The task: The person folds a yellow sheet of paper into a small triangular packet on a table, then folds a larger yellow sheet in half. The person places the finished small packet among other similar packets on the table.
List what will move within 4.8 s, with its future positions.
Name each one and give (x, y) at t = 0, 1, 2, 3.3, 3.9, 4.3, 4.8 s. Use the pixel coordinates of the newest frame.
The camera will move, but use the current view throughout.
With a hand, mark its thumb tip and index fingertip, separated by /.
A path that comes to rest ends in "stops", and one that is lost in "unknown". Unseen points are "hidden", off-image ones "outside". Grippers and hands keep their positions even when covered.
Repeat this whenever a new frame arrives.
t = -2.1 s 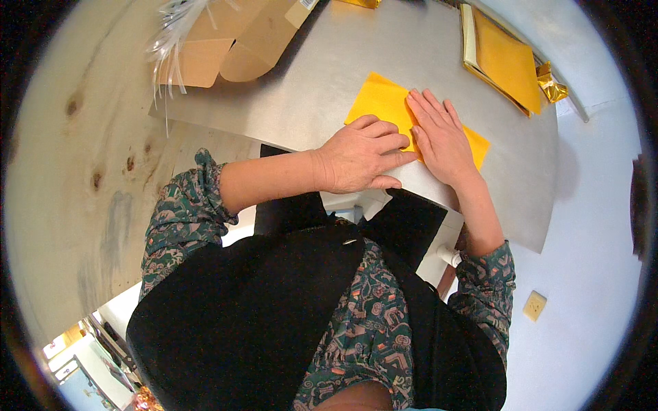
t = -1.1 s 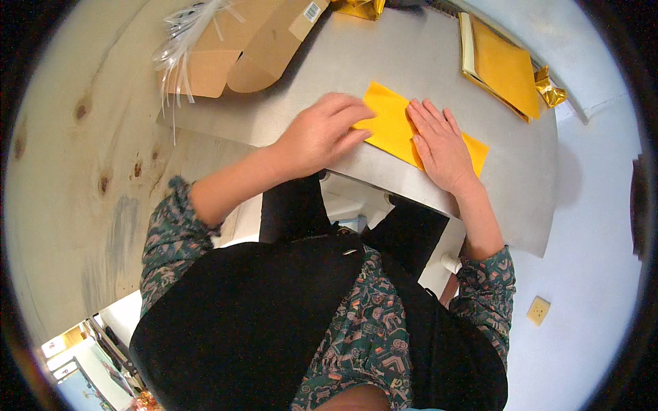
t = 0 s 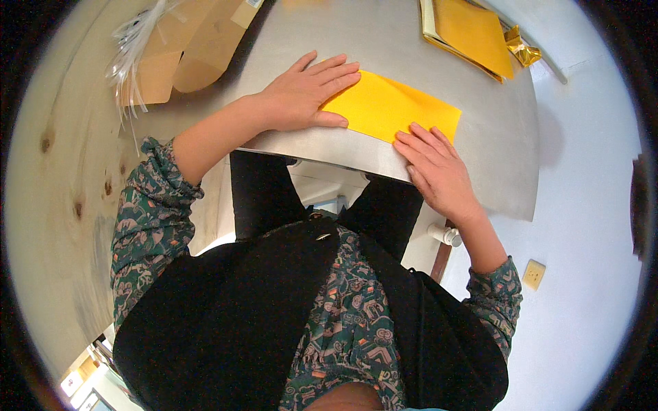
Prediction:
folded gold foil paper sheet: (391, 110) (381, 120) (398, 125) (389, 126) (397, 122) (395, 122) (381, 125)
left hand: (341, 122)/(357, 74) (329, 141)/(347, 84) (339, 119)/(349, 99) (332, 153)/(337, 120) (334, 125)/(329, 113) (339, 131)/(329, 123) (313, 148)/(325, 136)
right hand: (412, 168)/(399, 143) (425, 189)/(428, 152) (457, 108)/(457, 95) (368, 176)/(374, 152) (390, 146)/(394, 145) (387, 152)/(391, 145) (374, 176)/(371, 155)

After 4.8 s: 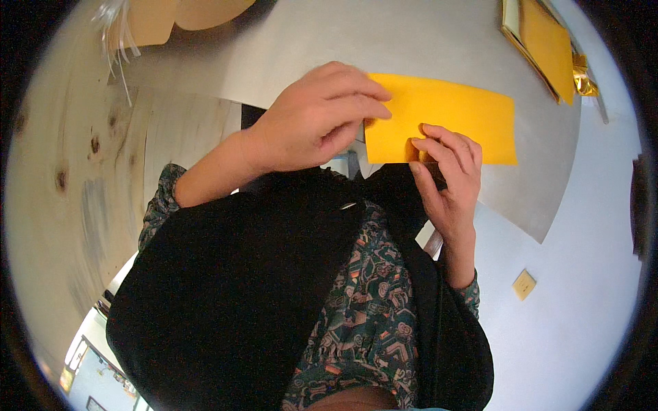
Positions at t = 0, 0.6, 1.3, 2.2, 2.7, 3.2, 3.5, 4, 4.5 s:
folded gold foil paper sheet: (440, 117) (433, 129) (469, 162) (474, 156) (468, 151) (466, 147) (455, 155) (458, 138) (453, 117)
left hand: (357, 123)/(375, 114) (376, 158)/(383, 161) (463, 135)/(466, 109) (477, 99)/(487, 86) (463, 88)/(478, 89) (461, 78)/(470, 76) (455, 74)/(461, 74) (436, 50)/(441, 51) (400, 59)/(387, 62)
right hand: (414, 165)/(419, 145) (415, 172)/(419, 149) (546, 151)/(562, 136) (549, 163)/(565, 148) (542, 164)/(563, 148) (537, 160)/(555, 147) (535, 156)/(546, 139) (530, 122)/(523, 108) (454, 46)/(455, 55)

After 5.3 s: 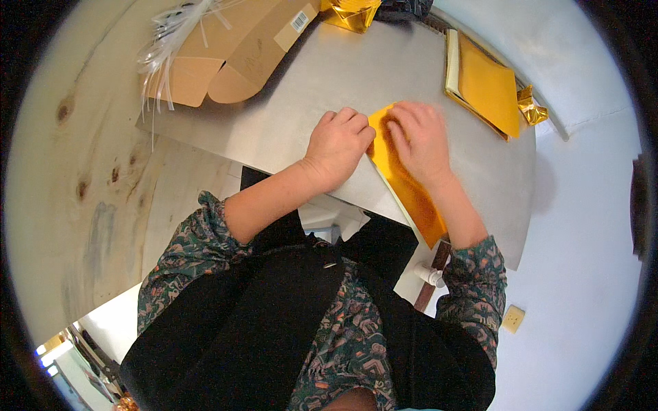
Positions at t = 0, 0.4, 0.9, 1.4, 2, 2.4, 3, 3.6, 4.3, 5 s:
folded gold foil paper sheet: (405, 177) (409, 167) (404, 173) (409, 176) (401, 173) (406, 164) (411, 146) (410, 146) (404, 137) (403, 142)
left hand: (362, 145)/(368, 135) (360, 152)/(366, 141) (360, 156)/(369, 140) (360, 154)/(368, 138) (362, 153)/(368, 137) (367, 150)/(368, 135) (377, 145)/(366, 125) (371, 142)/(362, 125) (348, 177)/(366, 163) (342, 181)/(364, 171)
right hand: (390, 128)/(394, 110) (376, 152)/(383, 122) (385, 137)/(398, 110) (404, 145)/(405, 117) (393, 141)/(400, 114) (391, 166)/(397, 133) (416, 165)/(416, 133) (435, 201)/(445, 162) (454, 142)/(448, 122) (456, 145)/(449, 124)

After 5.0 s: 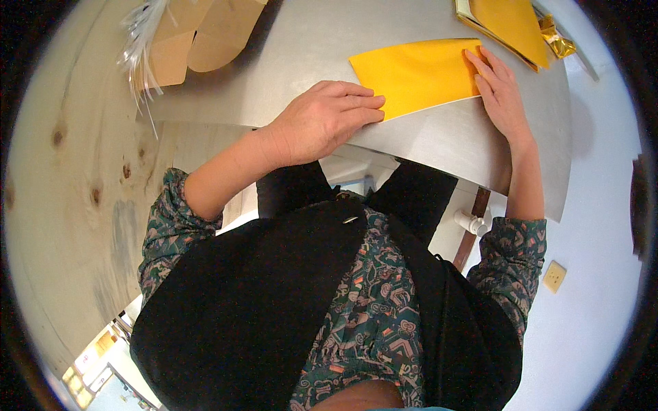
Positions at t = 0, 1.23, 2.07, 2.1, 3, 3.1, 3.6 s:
folded gold foil paper sheet: (419, 75) (428, 70) (443, 71) stops
left hand: (355, 125)/(378, 112) (414, 109)/(434, 90) (420, 110)/(443, 94) (420, 110)/(443, 94) (421, 107)/(440, 92) (425, 107)/(442, 92) (462, 108)/(474, 79)
right hand: (481, 76)/(469, 53) (479, 78)/(475, 54) (486, 124)/(492, 100) (486, 124)/(492, 100) (469, 121)/(481, 93) stops

